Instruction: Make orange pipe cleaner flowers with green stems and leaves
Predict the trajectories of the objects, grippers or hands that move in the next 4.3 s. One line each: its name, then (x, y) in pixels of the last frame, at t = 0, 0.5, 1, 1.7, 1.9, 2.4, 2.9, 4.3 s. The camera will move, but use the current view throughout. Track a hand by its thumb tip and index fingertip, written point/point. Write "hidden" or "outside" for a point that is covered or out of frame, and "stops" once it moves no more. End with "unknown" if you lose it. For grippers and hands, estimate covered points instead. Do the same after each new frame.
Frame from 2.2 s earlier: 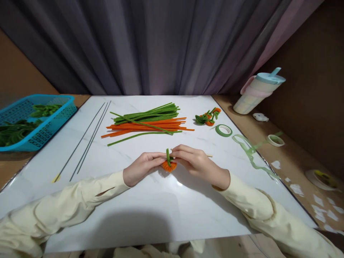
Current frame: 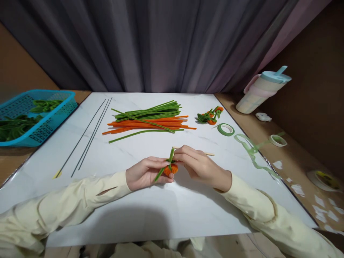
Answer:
left hand: (168, 164)/(175, 165) (169, 166)/(174, 168) (173, 169)/(180, 164) (174, 168)/(171, 160) (169, 159)/(169, 155) (170, 164)/(164, 171) (170, 157)/(168, 160) (170, 157)/(169, 164)
right hand: (181, 161)/(172, 163) (180, 168)/(173, 168) (186, 168)/(179, 174) (183, 164)/(180, 170) (184, 165)/(181, 171) (177, 172)/(176, 172) (176, 170)/(177, 172) (176, 169)/(175, 171)

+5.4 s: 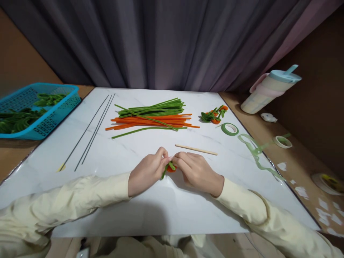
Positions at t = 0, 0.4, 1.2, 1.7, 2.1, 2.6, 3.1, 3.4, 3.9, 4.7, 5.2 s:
left hand: (170, 157)/(167, 162) (171, 161)/(168, 162) (169, 155)/(169, 160) (169, 158)/(169, 161) (169, 159)/(169, 163) (170, 153)/(166, 159) (169, 154)/(167, 159) (168, 151)/(166, 156) (169, 156)/(167, 158) (173, 165)/(166, 166) (172, 164)/(168, 167)
right hand: (181, 164)/(173, 166) (176, 163)/(178, 169) (177, 159)/(178, 166) (177, 159)/(178, 168) (177, 159)/(178, 167) (181, 159)/(173, 160) (177, 162)/(175, 165) (181, 160)/(177, 162) (172, 164)/(178, 173) (174, 166)/(176, 168) (174, 172)/(184, 183)

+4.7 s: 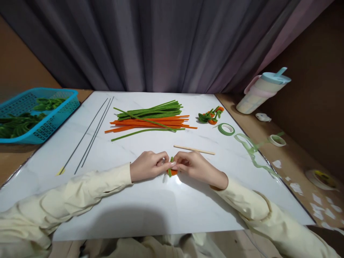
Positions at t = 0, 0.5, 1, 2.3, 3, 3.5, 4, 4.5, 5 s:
orange pipe cleaner flower with green stem: (172, 168) (171, 164) (170, 162) (175, 160) (171, 154) (170, 159) (165, 170) (161, 157) (161, 163)
thin wooden stick: (194, 150) (194, 150) (194, 150) (194, 150) (199, 151) (199, 165) (186, 186) (191, 179) (182, 201)
left hand: (172, 165)/(165, 166) (171, 164)/(167, 168) (164, 147)/(164, 153) (177, 161)/(179, 159) (173, 154)/(174, 152) (166, 168)/(170, 160) (165, 180)/(166, 175) (161, 164)/(159, 162) (154, 171)/(163, 169)
right hand: (173, 166)/(175, 168) (173, 172)/(183, 182) (176, 166)/(186, 175) (178, 160)/(183, 169) (191, 149)/(189, 146) (197, 166)/(191, 167) (174, 180)/(179, 192) (182, 170)/(174, 173) (171, 180)/(162, 162)

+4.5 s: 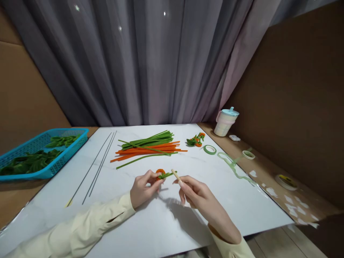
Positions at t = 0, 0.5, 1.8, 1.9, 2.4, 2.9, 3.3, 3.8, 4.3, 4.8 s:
orange pipe cleaner flower with green stem: (162, 175) (162, 178) (166, 182) (166, 183) (165, 182) stops
thin wooden stick: (186, 188) (182, 207) (181, 212) (181, 213) (181, 213) (179, 213) (179, 212) (180, 211) (181, 211) (180, 207)
left hand: (162, 181)/(161, 180) (158, 186)/(165, 182) (163, 190)/(163, 192) (163, 191)/(163, 193) (164, 191)/(164, 190) (162, 189)/(163, 190) (162, 190)/(165, 188) (163, 188)/(167, 183) (163, 190)/(168, 185) (165, 188)/(166, 182)
right hand: (179, 181)/(173, 186) (172, 189)/(163, 180) (170, 192)/(161, 193) (169, 192)/(161, 194) (168, 193)/(166, 184) (170, 197)/(159, 185) stops

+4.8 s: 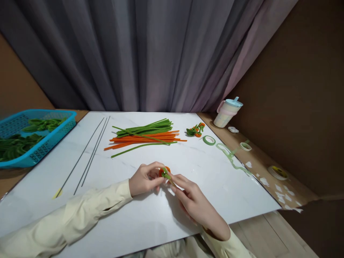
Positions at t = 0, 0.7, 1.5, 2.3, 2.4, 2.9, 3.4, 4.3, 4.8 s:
orange pipe cleaner flower with green stem: (165, 173) (167, 174) (167, 167) (166, 170) (167, 172) (168, 176) (167, 176) (170, 181) (170, 179)
thin wooden stick: (183, 199) (183, 197) (181, 194) (186, 185) (186, 182) (181, 175) (182, 177) stops
left hand: (167, 179)/(167, 172) (168, 176)/(167, 172) (168, 165)/(173, 161) (167, 167)/(169, 168) (168, 169)/(170, 171) (169, 174)/(170, 173) (169, 170)/(170, 169) (171, 185)/(175, 182) (170, 183)/(173, 178)
right hand: (172, 186)/(161, 175) (172, 184)/(163, 174) (172, 181)/(163, 169) (174, 169)/(171, 163) (173, 166)/(171, 165) (170, 168)/(169, 173) (172, 171)/(172, 178) (174, 173)/(171, 176) (175, 173)/(173, 177)

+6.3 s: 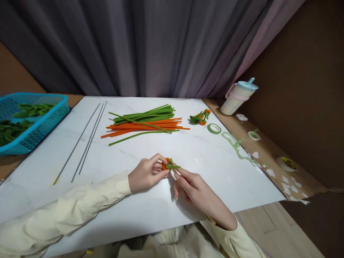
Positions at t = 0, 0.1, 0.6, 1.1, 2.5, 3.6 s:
left hand: (170, 172)/(167, 167) (170, 172)/(167, 166) (171, 160)/(167, 164) (173, 166)/(167, 162) (170, 160)/(167, 160) (171, 164)/(168, 163)
right hand: (174, 174)/(173, 190) (175, 176)/(173, 191) (179, 181)/(165, 173) (178, 178)/(167, 180) (174, 156)/(172, 163) (169, 157)/(160, 152)

